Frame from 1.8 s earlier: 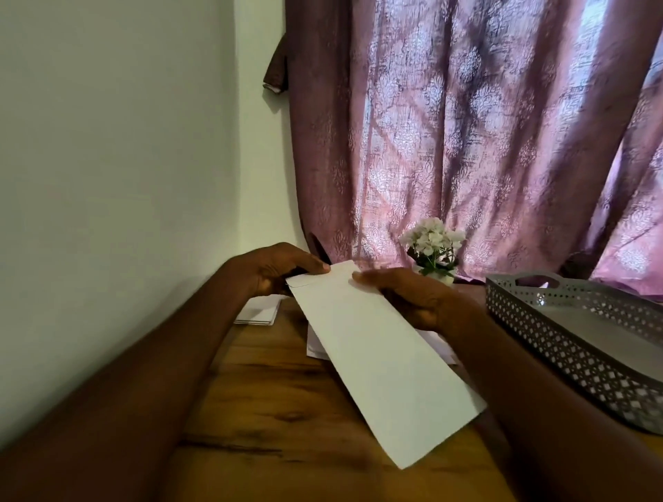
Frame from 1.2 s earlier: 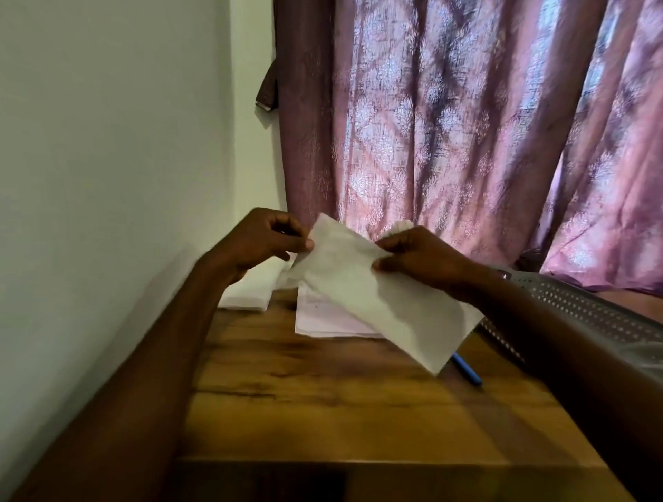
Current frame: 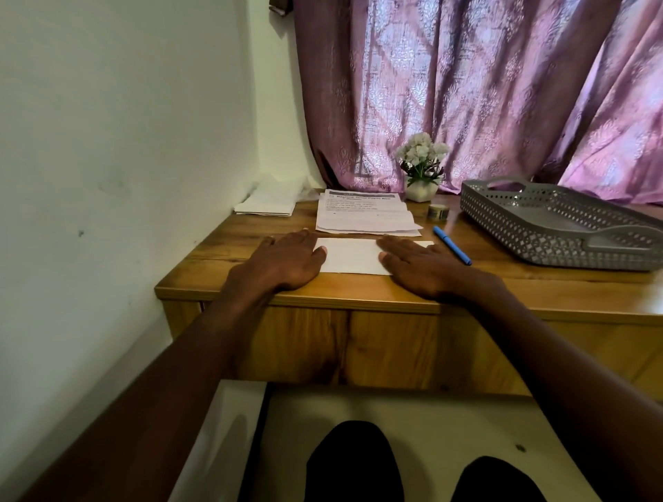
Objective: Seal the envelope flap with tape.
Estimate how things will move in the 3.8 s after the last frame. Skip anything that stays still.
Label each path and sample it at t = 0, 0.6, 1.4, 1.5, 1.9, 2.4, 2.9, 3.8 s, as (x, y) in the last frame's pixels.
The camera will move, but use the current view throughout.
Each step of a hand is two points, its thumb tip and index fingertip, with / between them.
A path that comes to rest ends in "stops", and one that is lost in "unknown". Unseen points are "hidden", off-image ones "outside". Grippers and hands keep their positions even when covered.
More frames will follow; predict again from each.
white envelope: (354, 256) (370, 259) (371, 270) stops
small tape roll: (438, 212) (438, 212) (430, 195) (424, 183) (404, 175) (405, 183) (435, 198) hidden
left hand: (323, 247)/(316, 230) (342, 221)/(338, 214) (385, 186)/(384, 184) (386, 179)/(388, 177) (391, 174)/(393, 166) (387, 170)/(386, 169) (385, 182)/(385, 178) (396, 181)/(394, 174)
right hand: (380, 254)/(376, 238) (411, 233)/(411, 219) (420, 197)/(431, 181) (411, 189)/(424, 164) (398, 187)/(410, 156) (394, 188)/(401, 169) (429, 206)/(432, 203) (404, 190)/(402, 191)

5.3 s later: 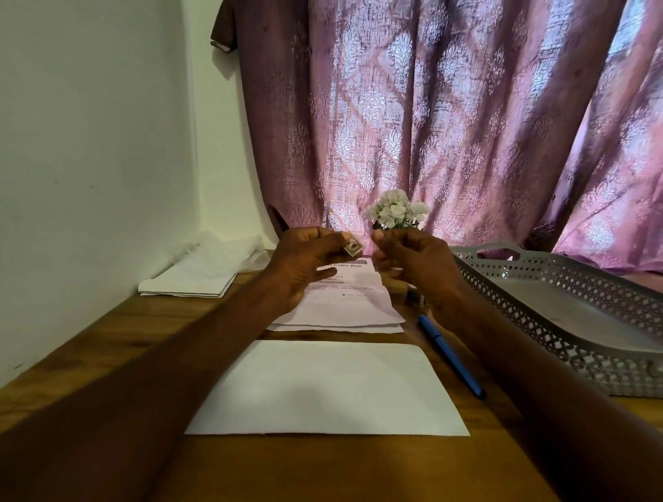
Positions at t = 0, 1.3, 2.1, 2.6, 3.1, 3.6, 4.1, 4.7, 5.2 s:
small patterned piece of tape: (353, 247) (353, 254) (380, 262) (388, 276) (410, 321) (405, 333) (408, 347) stops
left hand: (351, 235)/(347, 241) (346, 243)/(346, 243) (356, 249)/(344, 266) (381, 345)/(402, 319) (379, 347)/(391, 331) stops
right hand: (372, 237)/(375, 249) (369, 241)/(369, 233) (391, 265)/(382, 256) (393, 271)/(395, 273) (414, 312)/(411, 309) (417, 323)/(409, 321) (414, 345)/(406, 331) (406, 351)/(403, 331) (403, 352)/(401, 331)

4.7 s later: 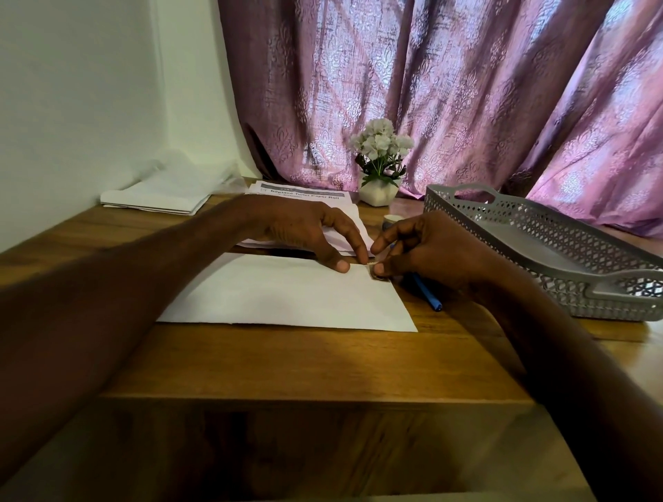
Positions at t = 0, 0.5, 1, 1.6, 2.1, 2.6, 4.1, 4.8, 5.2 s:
white envelope: (290, 293) (291, 293) (291, 293) (294, 293) (294, 293) (298, 295) (227, 292) (269, 256) (373, 124)
left hand: (349, 265)/(366, 258) (351, 267)/(367, 257) (350, 265)/(368, 256) (350, 268)/(372, 260) (351, 271)/(371, 261) (352, 266)/(370, 257) (203, 263)/(162, 262) (178, 229)/(158, 208) (233, 88)/(242, 34)
right hand: (376, 272)/(375, 255) (373, 273)/(373, 255) (376, 260)/(374, 260) (378, 268)/(379, 263) (368, 269)/(383, 265) (376, 256)/(385, 256) (284, 292)/(280, 268) (331, 245)/(333, 210) (441, 141)/(433, 120)

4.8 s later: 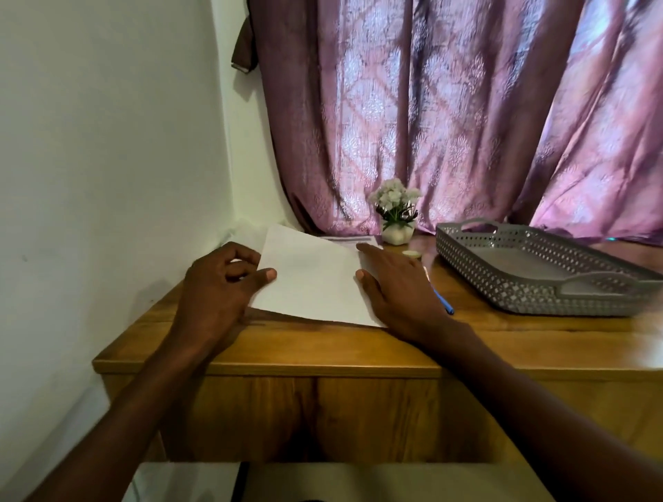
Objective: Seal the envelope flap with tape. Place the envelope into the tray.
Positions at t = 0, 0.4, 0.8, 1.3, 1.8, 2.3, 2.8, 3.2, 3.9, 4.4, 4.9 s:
white envelope: (326, 279) (376, 205) (478, 159) (500, 245) (509, 268) (513, 267) (496, 261) stops
printed paper sheet: (350, 240) (350, 240) (350, 240) (350, 240) (350, 240) (350, 240) (350, 240) (328, 256) (331, 244) stops
left hand: (273, 270)/(261, 259) (299, 190)/(303, 164) (400, 121)/(402, 97) (447, 212)/(450, 203) (456, 230)/(448, 238) (453, 219)/(447, 225) (332, 222)/(326, 220) (318, 243)/(297, 240) (308, 235)/(302, 238) (286, 234)/(292, 216) (301, 218)/(304, 214)
right hand: (362, 272)/(361, 250) (425, 200)/(418, 187) (511, 159)/(508, 146) (529, 258)/(508, 236) (490, 274)/(478, 262) (487, 264)/(480, 254) (360, 224)/(361, 238) (334, 251)/(342, 250) (336, 251)/(346, 244) (367, 212)/(378, 202) (365, 223)/(376, 215)

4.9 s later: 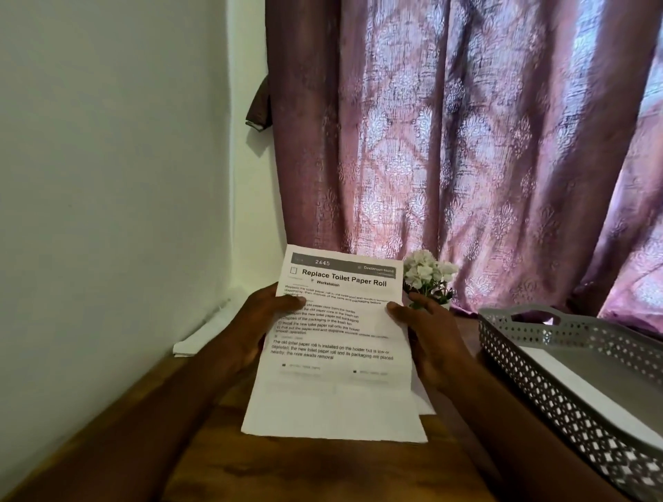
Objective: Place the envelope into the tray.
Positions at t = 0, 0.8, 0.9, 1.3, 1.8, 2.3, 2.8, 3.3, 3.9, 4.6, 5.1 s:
printed paper sheet: (338, 344) (348, 357) (343, 357) (337, 372) (335, 363) (335, 354) (340, 355) (339, 360) (337, 349) (340, 328) (337, 326)
left hand: (302, 300)/(308, 292) (281, 286)/(288, 295) (288, 291)/(289, 291) (284, 301)/(291, 293) (302, 307)/(305, 299) (303, 317)/(302, 301) (297, 320)/(302, 302) (285, 312)/(294, 307) (305, 315)/(306, 302) (302, 324)/(301, 308) (291, 321)/(295, 301)
right hand: (387, 312)/(400, 298) (409, 312)/(404, 305) (408, 314)/(404, 303) (397, 313)/(391, 306) (391, 322)/(394, 291) (378, 331)/(382, 320) (387, 332)/(390, 321) (398, 322)/(392, 317) (388, 327)/(390, 294) (375, 330)/(383, 316) (385, 333)/(387, 311)

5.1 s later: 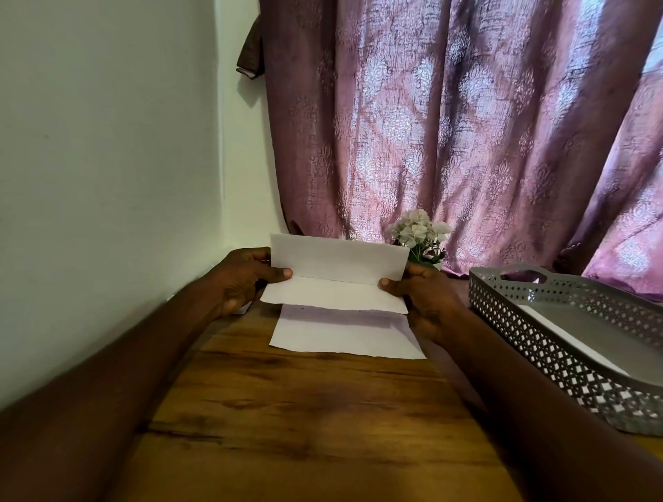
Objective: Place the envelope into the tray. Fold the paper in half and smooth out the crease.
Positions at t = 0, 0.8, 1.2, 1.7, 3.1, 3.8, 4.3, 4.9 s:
printed paper sheet: (336, 275) (332, 277) (338, 277) (330, 271) (322, 407) (326, 405) (319, 409) (345, 284)
left hand: (288, 277)/(291, 258) (301, 279)/(305, 272) (302, 278)/(300, 270) (266, 259)/(268, 275) (306, 405)/(322, 355) (263, 396)/(242, 358) (261, 376)/(245, 364) (282, 270)/(271, 277)
right hand: (380, 289)/(383, 268) (379, 277)/(388, 254) (371, 287)/(379, 280) (384, 265)/(381, 272) (331, 396)/(317, 373) (386, 416)/(404, 378) (389, 400)/(426, 379) (360, 284)/(371, 276)

